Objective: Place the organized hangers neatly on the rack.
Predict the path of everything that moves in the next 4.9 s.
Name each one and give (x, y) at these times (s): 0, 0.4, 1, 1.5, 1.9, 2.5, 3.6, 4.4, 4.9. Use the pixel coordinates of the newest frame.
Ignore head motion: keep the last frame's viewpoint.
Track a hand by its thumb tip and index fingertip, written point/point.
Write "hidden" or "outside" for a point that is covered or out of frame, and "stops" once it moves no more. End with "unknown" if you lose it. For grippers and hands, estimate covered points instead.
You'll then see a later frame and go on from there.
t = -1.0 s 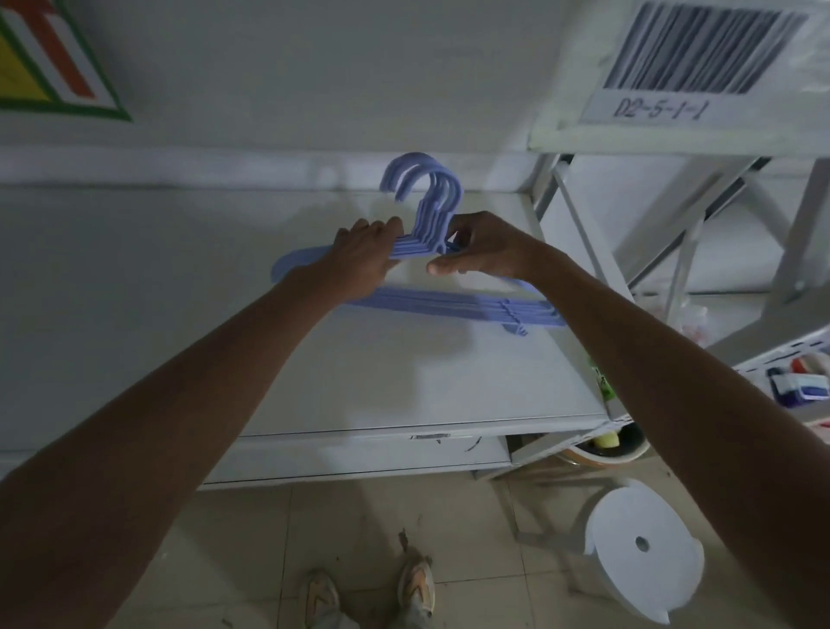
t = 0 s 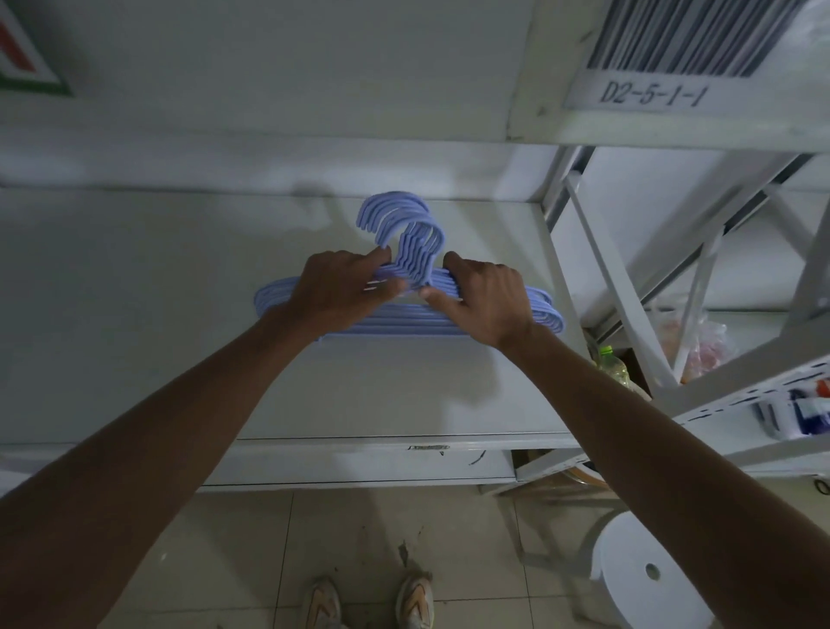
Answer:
stack of light blue plastic hangers: (414, 281) (409, 275) (405, 270) (405, 275) (405, 276) (402, 270) (401, 280) (383, 280) (383, 286)
left hand: (400, 280)/(375, 266) (364, 268)/(370, 248) (391, 246)/(385, 220) (386, 254)/(381, 246) (381, 263)/(381, 259) (373, 283)/(359, 256) (374, 292)/(358, 266) (359, 290)/(338, 272) (359, 298)/(335, 282)
right hand: (425, 284)/(462, 281) (449, 263)/(446, 252) (423, 256)/(426, 220) (423, 262)/(427, 238) (425, 254)/(423, 247) (418, 276)/(430, 248) (417, 287)/(443, 259) (399, 288)/(429, 271) (412, 296)/(444, 279)

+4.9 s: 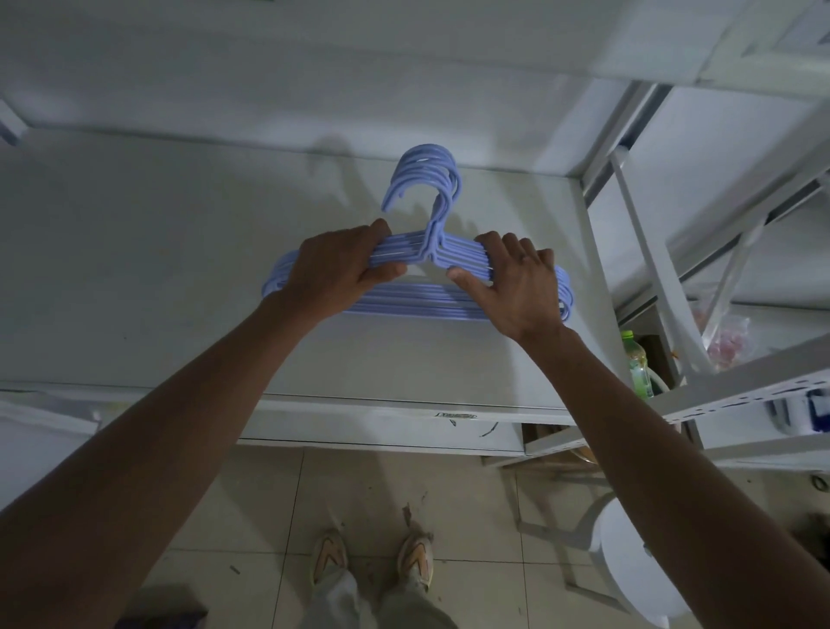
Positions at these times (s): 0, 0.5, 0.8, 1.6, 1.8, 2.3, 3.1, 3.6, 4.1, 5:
stack of light blue plastic hangers: (425, 252) (417, 247) (413, 251) (229, 279) (135, 301) outside outside outside outside (5, 207)
left hand: (404, 262)/(377, 245) (393, 253)/(363, 238) (391, 261)/(360, 247) (190, 295)/(172, 327) (78, 318)/(108, 344) outside outside outside outside outside
right hand: (456, 264)/(485, 250) (447, 255)/(481, 250) (441, 264)/(476, 258) (255, 280)/(334, 298) (152, 298)/(255, 314) (2, 318)/(125, 324) outside/(51, 288) outside/(62, 279) outside/(68, 234) outside/(95, 209)

